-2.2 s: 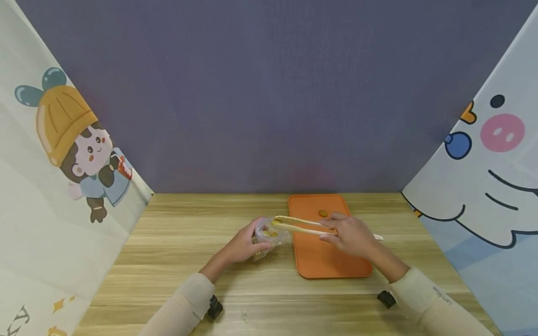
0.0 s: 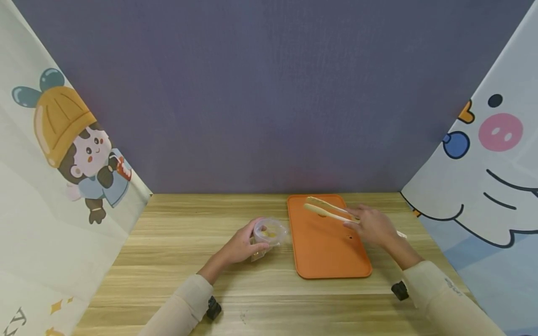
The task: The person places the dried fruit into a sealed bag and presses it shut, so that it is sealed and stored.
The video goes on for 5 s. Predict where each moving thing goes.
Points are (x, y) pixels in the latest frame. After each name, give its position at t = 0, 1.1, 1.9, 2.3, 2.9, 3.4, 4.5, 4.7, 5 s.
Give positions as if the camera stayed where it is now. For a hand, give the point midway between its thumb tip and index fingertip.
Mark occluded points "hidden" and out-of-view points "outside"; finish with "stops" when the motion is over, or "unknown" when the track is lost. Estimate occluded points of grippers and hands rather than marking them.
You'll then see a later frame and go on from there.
cream kitchen tongs: (351, 218) (357, 224) (360, 227) (360, 228) (360, 226) (361, 226) (354, 225) (353, 225) (350, 226)
yellow-brown dried fruit piece: (322, 214) (322, 214) (322, 212) (323, 212) (321, 209) (322, 209) (313, 208) (310, 209) (305, 211)
right hand: (349, 218) (355, 221) (358, 227) (359, 228) (358, 226) (358, 226) (353, 225) stops

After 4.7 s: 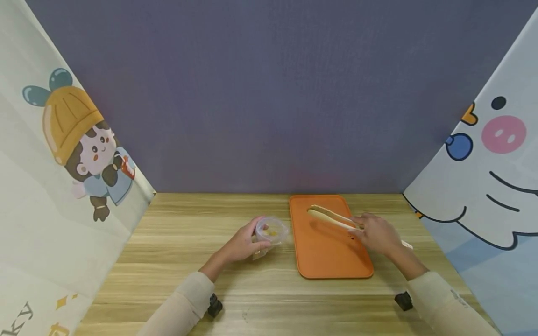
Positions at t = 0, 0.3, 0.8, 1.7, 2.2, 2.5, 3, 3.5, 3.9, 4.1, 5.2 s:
cream kitchen tongs: (355, 226) (352, 227) (345, 228) (329, 230) (331, 228) (337, 226) (350, 227) (364, 230) (377, 233) (388, 235) (405, 249)
yellow-brown dried fruit piece: (313, 209) (308, 211) (299, 215) (280, 220) (277, 227) stops
right hand: (354, 227) (351, 228) (343, 230) (326, 232) (328, 231) (334, 229) (349, 227) (363, 230) (380, 233) (391, 236) (410, 250)

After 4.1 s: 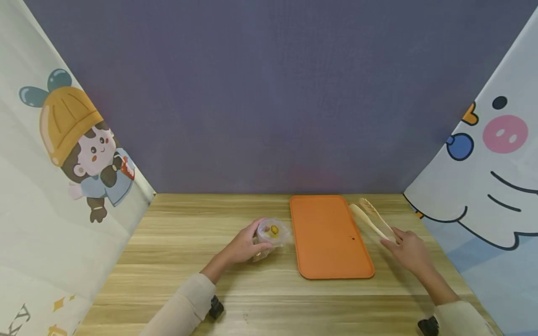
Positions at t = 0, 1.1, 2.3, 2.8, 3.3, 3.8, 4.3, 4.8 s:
cream kitchen tongs: (388, 235) (406, 250) (409, 255) stops
right hand: (392, 236) (411, 251) (379, 224) (336, 223) (303, 230) (286, 243) (283, 245) (289, 234)

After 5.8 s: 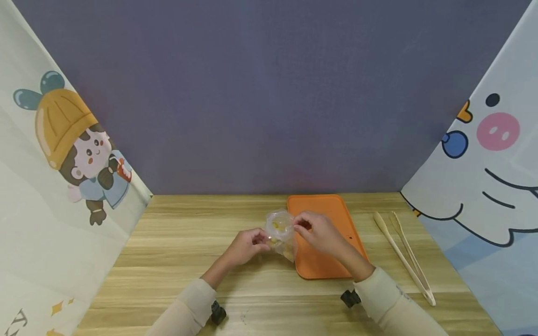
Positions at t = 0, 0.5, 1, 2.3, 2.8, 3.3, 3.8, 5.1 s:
clear zip bag: (282, 234) (281, 231) (286, 227) (286, 218) (287, 220) stops
left hand: (272, 247) (268, 244) (266, 246) (268, 240) (272, 245) (274, 244) (271, 221) (272, 218)
right hand: (295, 229) (303, 217) (313, 204) (311, 196) (314, 194) (309, 196) (306, 198) (312, 199)

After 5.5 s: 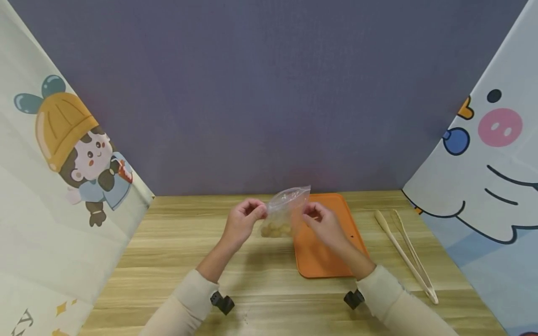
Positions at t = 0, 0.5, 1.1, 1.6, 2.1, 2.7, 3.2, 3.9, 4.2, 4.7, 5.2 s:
clear zip bag: (284, 213) (285, 212) (283, 213) (282, 221) (285, 225) (282, 227) (282, 230) (293, 231) stops
left hand: (267, 209) (266, 206) (259, 203) (255, 200) (263, 202) (266, 204) (263, 208) (270, 220) (269, 216) (272, 219) (275, 222)
right hand: (305, 215) (300, 235) (304, 238) (307, 246) (303, 254) (307, 225) (309, 214) stops

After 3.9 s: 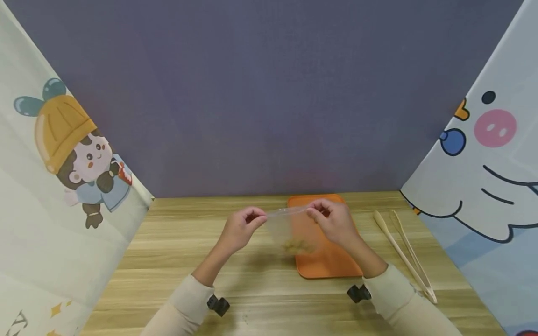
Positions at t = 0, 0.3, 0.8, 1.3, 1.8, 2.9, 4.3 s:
left hand: (269, 220) (268, 216) (271, 220) (274, 223) (276, 223) (282, 224) (273, 221)
right hand: (310, 212) (311, 213) (307, 213) (309, 213) (303, 218) (294, 222) (296, 220)

